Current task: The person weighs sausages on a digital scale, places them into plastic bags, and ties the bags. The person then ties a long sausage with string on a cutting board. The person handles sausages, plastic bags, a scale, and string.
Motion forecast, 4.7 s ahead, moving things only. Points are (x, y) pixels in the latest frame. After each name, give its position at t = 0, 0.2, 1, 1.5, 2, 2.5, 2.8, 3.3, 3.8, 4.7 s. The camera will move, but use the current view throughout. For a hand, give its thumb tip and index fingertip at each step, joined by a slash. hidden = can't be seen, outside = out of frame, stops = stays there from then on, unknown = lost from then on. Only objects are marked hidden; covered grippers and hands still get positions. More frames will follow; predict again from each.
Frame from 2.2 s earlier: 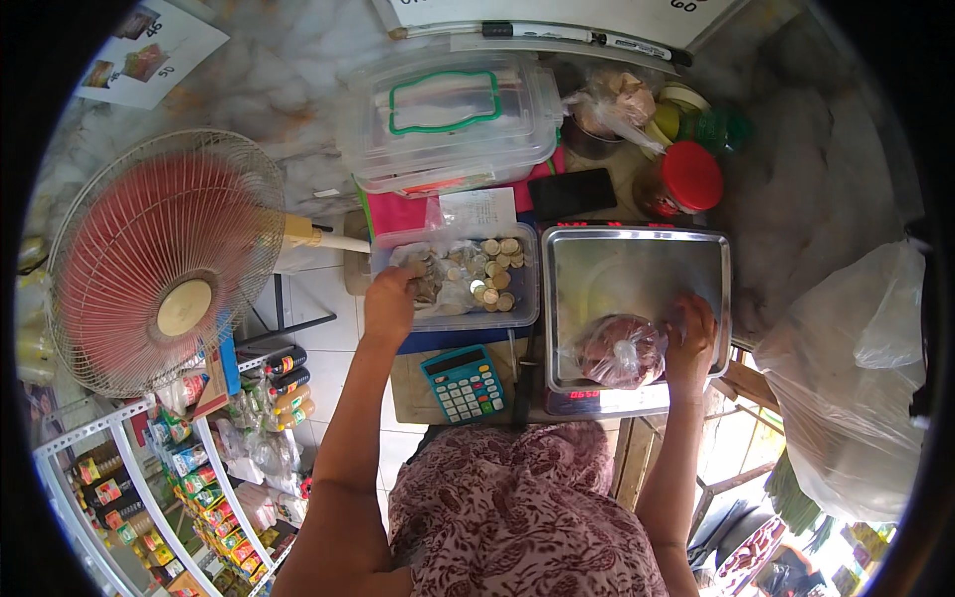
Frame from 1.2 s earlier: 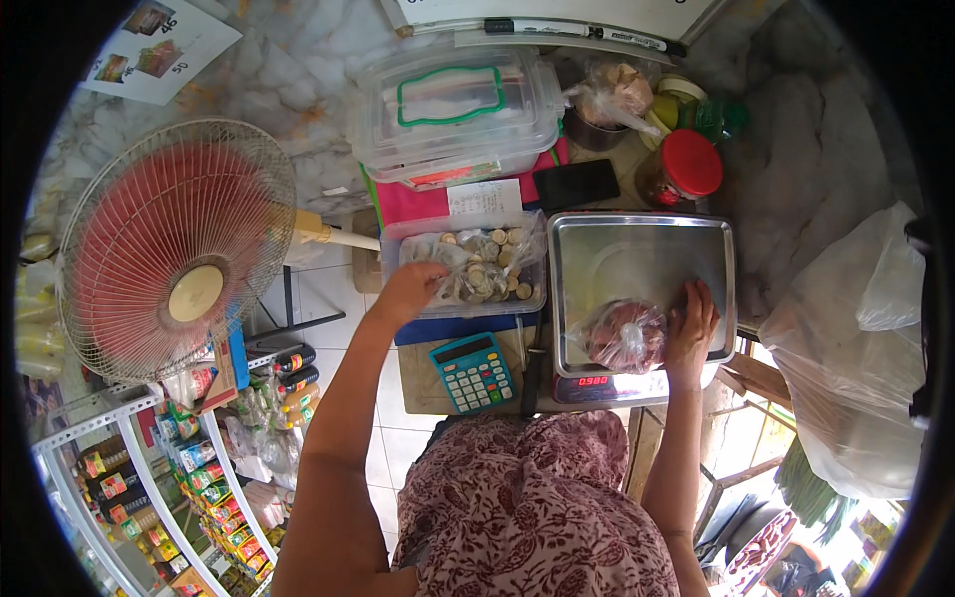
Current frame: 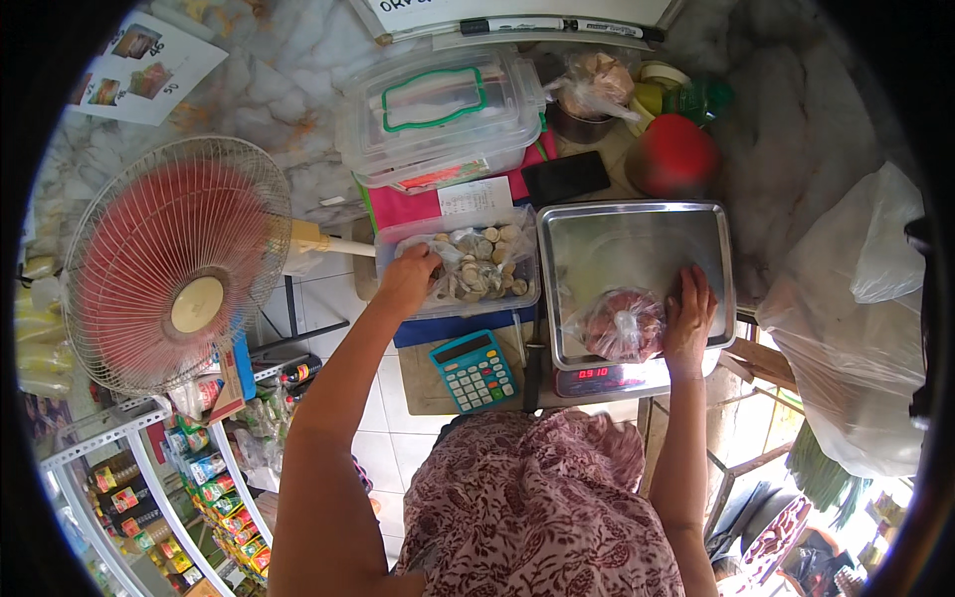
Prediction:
small clear bag of sausages: (624, 325) (624, 325) (624, 325) (624, 325) (616, 326) (603, 316) (667, 373) (724, 518) (715, 560) (725, 586)
few coins of change: hidden hidden (414, 252) (433, 268) (423, 256) (480, 289) hidden hidden hidden hidden
left hand: (429, 278)/(435, 270) (428, 275)/(433, 270) (415, 251)/(414, 252) (424, 260)/(426, 264) (425, 254)/(426, 254) (473, 270)/(482, 278) (657, 380)/(652, 385) unknown
right hand: (677, 301)/(686, 269) (676, 300)/(687, 269) (676, 301)/(686, 269) (676, 300)/(685, 270) (636, 341)/(638, 304) (626, 319)/(626, 308) (703, 402)/(703, 393) (737, 536)/(735, 535) (725, 579)/(724, 576) outside

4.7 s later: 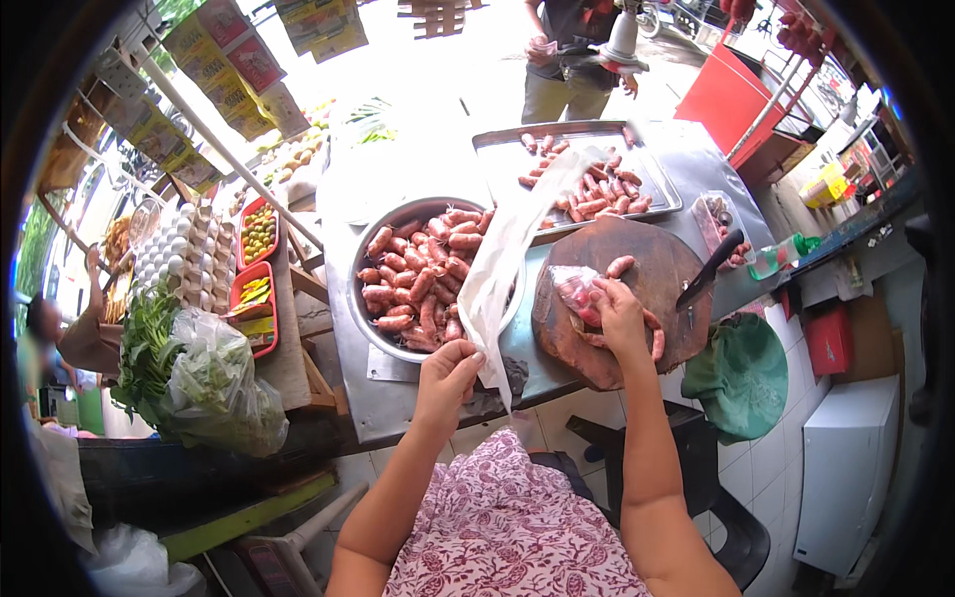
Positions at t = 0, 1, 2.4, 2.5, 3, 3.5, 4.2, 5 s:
small clear bag of sausages: (580, 294) (590, 275) stops
white plastic carrier bag: (500, 276) (547, 347) (558, 336) (559, 338) (559, 325) (555, 329) (555, 326) (568, 319)
few coins of change: hidden (483, 145) (477, 138) (479, 136) (476, 127) (475, 128) hidden hidden
purple banknote: (543, 49) (543, 49) (543, 49) (543, 49) (543, 49) (543, 49) (468, 63) hidden
left hand: (480, 359)/(482, 362) (443, 131)/(483, 132) (483, 136)/(480, 132) (482, 132)/(481, 129) (480, 124)/(475, 127) (476, 126)/(472, 124) (459, 124)/(448, 118) (502, 320)/(504, 319)
right hand: (595, 294)/(595, 278) (557, 397)/(569, 371) (556, 372)/(565, 352) (555, 373)/(564, 353) (554, 376)/(563, 354) (550, 383)/(559, 361) (550, 376)/(555, 352) (615, 300)/(605, 282)

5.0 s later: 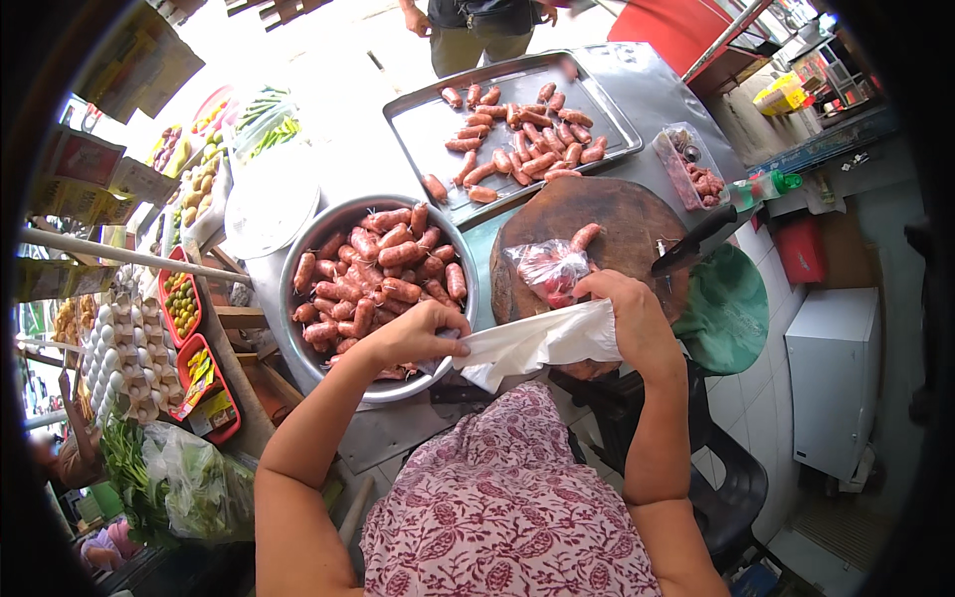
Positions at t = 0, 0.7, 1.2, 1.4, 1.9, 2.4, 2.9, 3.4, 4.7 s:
white plastic carrier bag: (537, 343) (523, 373) (497, 355) (484, 354) (458, 376) (485, 399) (526, 379) (464, 365) (462, 350)
left hand: (462, 355)/(463, 347) (498, 363)/(511, 344) (456, 374)/(465, 360) (443, 334)/(453, 329) (465, 336)/(474, 327) (476, 364)/(478, 350) (420, 373)/(420, 366) (447, 386)/(421, 349) (461, 353)/(453, 304)
right hand: (591, 317)/(576, 295) (523, 322)/(539, 329) (508, 325)/(514, 322) (500, 324)/(510, 315) (496, 299)/(510, 296) (476, 373)/(484, 363) (545, 286)/(539, 286) (558, 274)/(558, 254) (513, 351)/(500, 348)

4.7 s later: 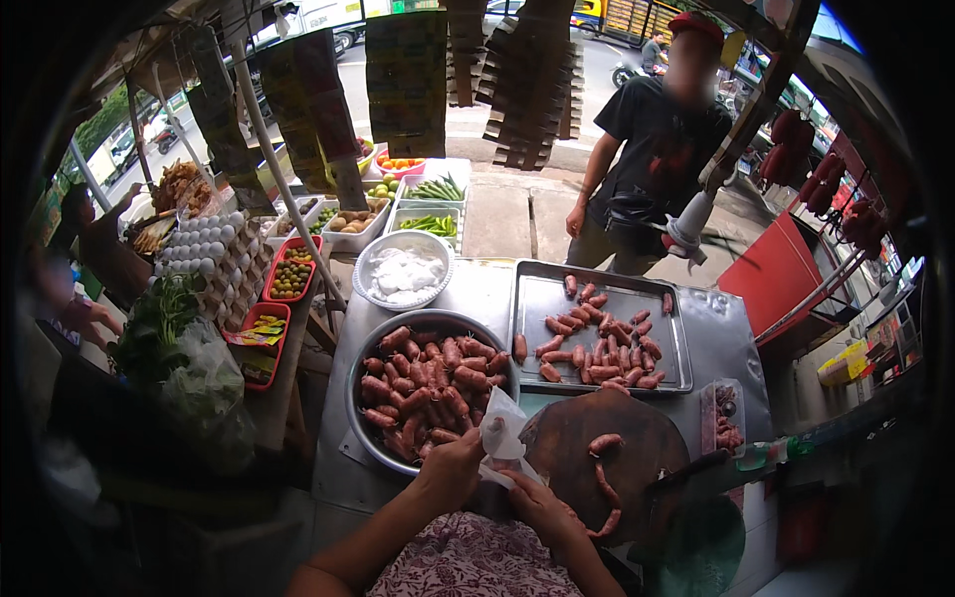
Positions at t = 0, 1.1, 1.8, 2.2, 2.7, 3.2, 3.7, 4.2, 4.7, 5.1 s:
white plastic carrier bag: (504, 440) (535, 309) (496, 314) hidden hidden hidden hidden hidden hidden hidden
purple banknote: hidden hidden (301, 562) (202, 577) hidden hidden hidden hidden hidden hidden
left hand: (479, 463)/(499, 425) (415, 525)/(419, 522) (296, 563)/(296, 557) (202, 584)/(198, 579) (135, 572)/(130, 566) (149, 567)/(145, 564) (144, 573)/(137, 570) (180, 523)/(175, 507) (384, 526)/(394, 516) (603, 452)/(611, 428)
right hand: (511, 487)/(502, 482) (556, 327)/(553, 324) (472, 512)/(466, 505) (349, 515)/(344, 512) (296, 554)/(291, 546) outside outside outside outside outside

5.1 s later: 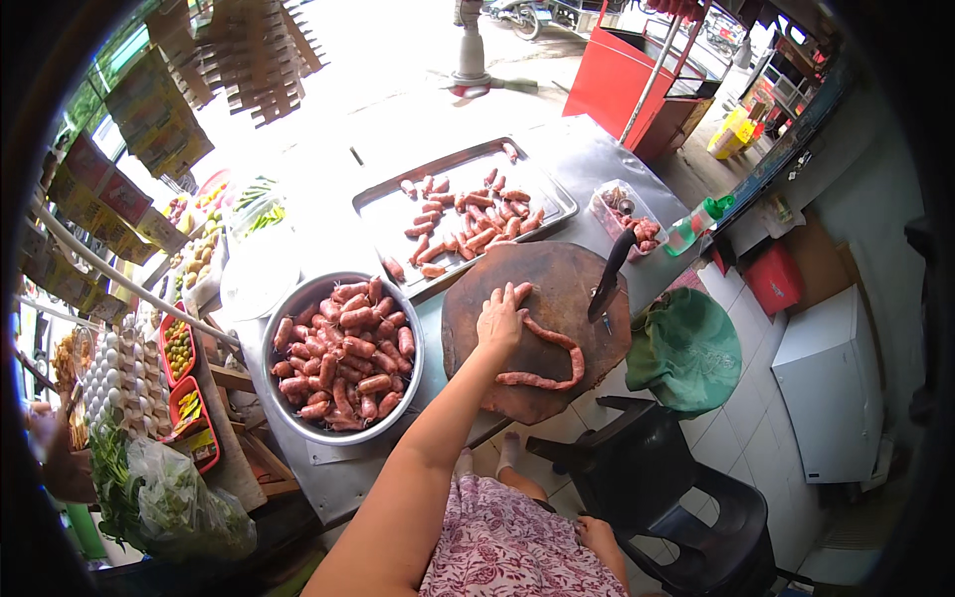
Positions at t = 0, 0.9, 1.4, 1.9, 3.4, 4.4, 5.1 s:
thin white string: hidden (609, 297) (607, 300) hidden (662, 381) hidden (660, 373)
left hand: (518, 314)/(511, 289) (491, 331)/(476, 300) (491, 326)/(482, 301) (493, 322)/(478, 301) (647, 378)/(659, 369) (654, 380)/(661, 393) (641, 380)/(642, 373)
right hand: (576, 528)/(578, 520) (618, 428)/(619, 422) (616, 307)/(630, 300) (615, 306)/(622, 304) (663, 352)/(661, 348) (654, 368)/(653, 373) (641, 372)/(638, 376)

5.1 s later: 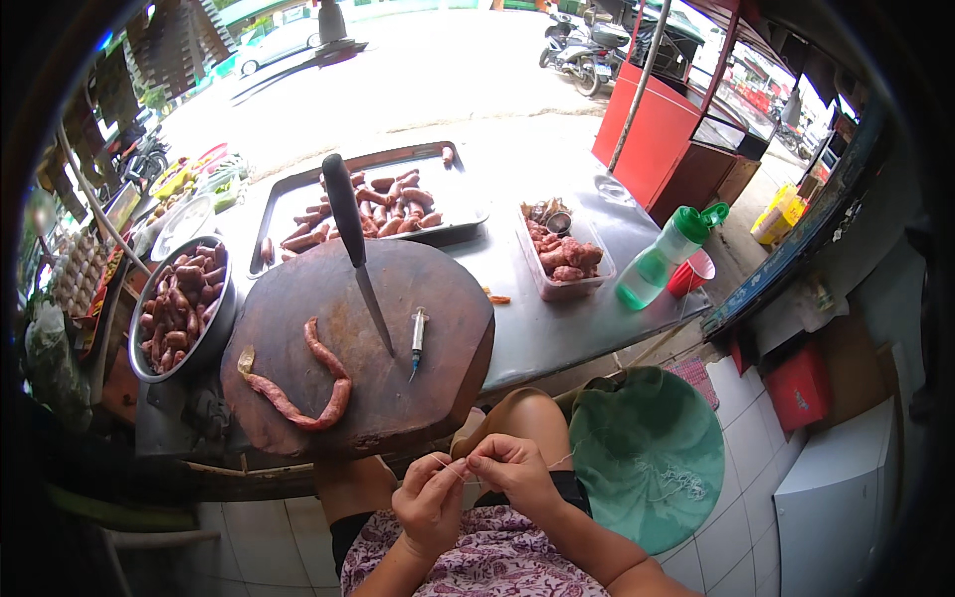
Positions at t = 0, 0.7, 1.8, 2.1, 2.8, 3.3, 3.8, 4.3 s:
thin white string: (500, 475) (401, 427) (445, 418) (436, 409) (464, 437) (476, 449) (523, 456) (518, 451)
left hand: (462, 474)/(460, 462) (454, 490)/(443, 457) (396, 413)/(411, 416) (394, 417)/(408, 418) (440, 421)/(457, 425) (487, 458)/(484, 447) (476, 461)/(472, 445) (461, 463)/(460, 457)
right hand: (470, 460)/(467, 466) (478, 463)/(471, 449) (469, 455)/(471, 423) (472, 443)/(467, 445) (489, 436)/(483, 440) (483, 454)/(488, 452) (466, 472)/(468, 468) (469, 452)/(464, 456)

